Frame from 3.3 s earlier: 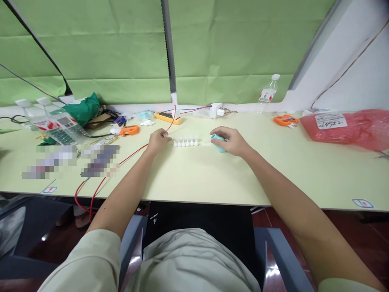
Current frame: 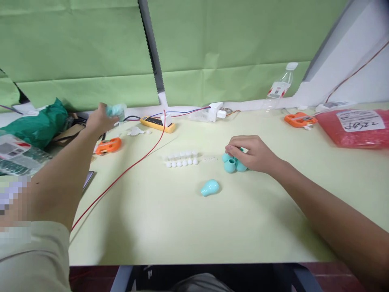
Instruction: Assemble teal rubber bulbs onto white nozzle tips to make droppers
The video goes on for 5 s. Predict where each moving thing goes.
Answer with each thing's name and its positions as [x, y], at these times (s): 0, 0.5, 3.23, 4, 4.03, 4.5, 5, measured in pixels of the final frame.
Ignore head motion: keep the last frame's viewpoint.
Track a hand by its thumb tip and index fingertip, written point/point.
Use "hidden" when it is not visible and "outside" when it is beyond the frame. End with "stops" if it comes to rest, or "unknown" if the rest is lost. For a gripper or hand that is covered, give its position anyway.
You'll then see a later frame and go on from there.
clear bag of teal bulbs: [115, 112] hidden [125, 132] stops
teal bulb with nozzle attached: hidden hidden [217, 134] [208, 134] [205, 135] hidden hidden
right hand: [228, 148]/[234, 159] [237, 149]/[236, 155] [222, 133]/[220, 129] [215, 135]/[217, 131] [212, 135]/[214, 130] [149, 129]/[142, 125] unknown

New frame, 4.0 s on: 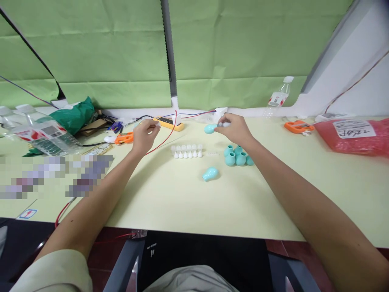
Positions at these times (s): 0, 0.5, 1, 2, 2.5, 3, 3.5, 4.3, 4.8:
teal bulb with nozzle attached: [210, 129] hidden hidden [159, 126] stops
translucent white nozzle tip: hidden hidden hidden [198, 145] [226, 139] [244, 128] [246, 127] [243, 129] [243, 129]
left hand: [158, 128]/[159, 125] [138, 131]/[136, 130] [149, 133]/[145, 134] [200, 146]/[194, 147] [197, 152]/[199, 151] [219, 144]/[223, 147] [218, 150]/[221, 151] stops
right hand: [216, 129]/[219, 126] [162, 125]/[157, 121] unknown

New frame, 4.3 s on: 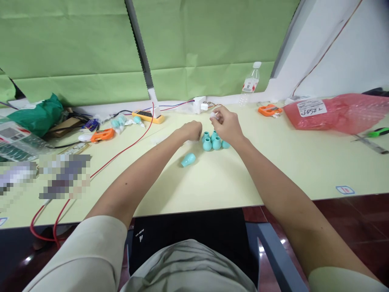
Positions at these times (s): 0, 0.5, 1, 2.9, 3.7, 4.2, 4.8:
translucent white nozzle tip: [213, 115] [214, 116] [194, 132] hidden hidden hidden hidden
left hand: [196, 141]/[198, 139] [197, 139]/[199, 140] [199, 135]/[197, 129] [142, 121]/[137, 118] [165, 160]/[155, 164] [163, 168]/[152, 171] [165, 170]/[154, 173]
right hand: [212, 119]/[212, 115] [212, 119]/[212, 115] [196, 135]/[192, 133] [210, 124]/[208, 127] [219, 172]/[223, 170] stops

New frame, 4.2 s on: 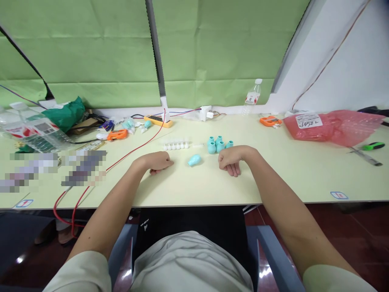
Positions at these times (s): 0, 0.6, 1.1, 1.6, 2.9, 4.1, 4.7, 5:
translucent white nozzle tip: hidden hidden hidden hidden hidden [205, 137] [218, 125] [216, 126]
left hand: [172, 166]/[162, 167] [173, 167]/[164, 169] [180, 149]/[180, 151] [178, 149]/[180, 149] [189, 135]/[188, 135] [198, 139]/[201, 140] [202, 144]/[202, 147] [203, 143]/[202, 146]
right hand: [224, 173]/[227, 172] [224, 174]/[226, 172] [201, 154]/[203, 154] [196, 164]/[185, 160] [201, 165]/[198, 162] [204, 137]/[203, 133] [215, 127]/[214, 123] [215, 129]/[214, 124]

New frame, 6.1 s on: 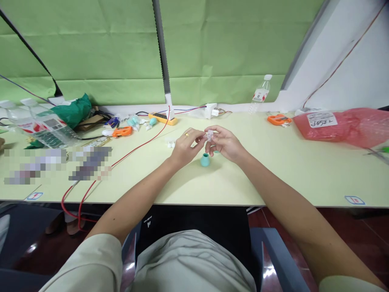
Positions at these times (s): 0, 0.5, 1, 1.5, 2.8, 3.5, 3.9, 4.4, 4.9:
teal rubber bulb: [205, 161] [205, 161] [205, 161] [205, 161] [205, 161] [205, 161] [205, 161] [204, 157] [199, 148]
translucent white nozzle tip: [209, 135] [209, 136] [209, 135] [210, 133] [210, 135] [208, 135] [209, 136] [210, 144] [212, 139]
left hand: [205, 139]/[205, 138] [208, 139]/[207, 138] [209, 139]/[209, 138] [208, 139]/[208, 138] [209, 139]/[207, 139] [209, 139]/[205, 140] [203, 143]/[203, 136] [209, 162]/[207, 157] [204, 152]/[205, 149]
right hand: [209, 137]/[206, 132] [209, 138]/[205, 133] [210, 137]/[205, 133] [210, 136]/[207, 130] [210, 137]/[206, 132] [209, 138]/[204, 132] [208, 139]/[211, 135] [209, 147]/[208, 143] [211, 144]/[208, 134]

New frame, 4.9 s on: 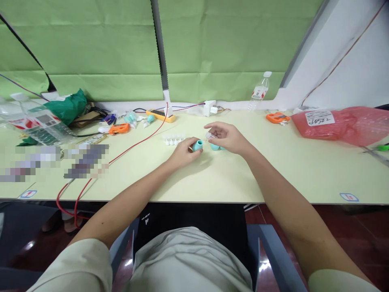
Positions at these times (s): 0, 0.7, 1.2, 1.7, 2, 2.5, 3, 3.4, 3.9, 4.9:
teal rubber bulb: [197, 146] [196, 148] [196, 149] [197, 149] [198, 151] [198, 145] [200, 147] [202, 150] [199, 158] [203, 157]
translucent white nozzle tip: [210, 136] [205, 143] [204, 145] [203, 146] [204, 149] [206, 139] [206, 141] [205, 145] [201, 151] [203, 148]
left hand: [202, 150]/[203, 147] [202, 151]/[199, 152] [202, 151]/[199, 152] [201, 151]/[199, 150] [204, 153]/[199, 151] [205, 147]/[201, 150] [205, 149]/[202, 154] [208, 152]/[203, 156] [207, 155]/[206, 153] [188, 140]/[190, 137]
right hand: [209, 141]/[206, 132] [205, 144]/[203, 142] [204, 147]/[203, 146] [204, 145]/[203, 146] [203, 144]/[205, 148] [204, 133]/[205, 140] [207, 140]/[207, 142] [206, 141]/[207, 145] [206, 148]/[202, 152] [202, 147]/[205, 149]

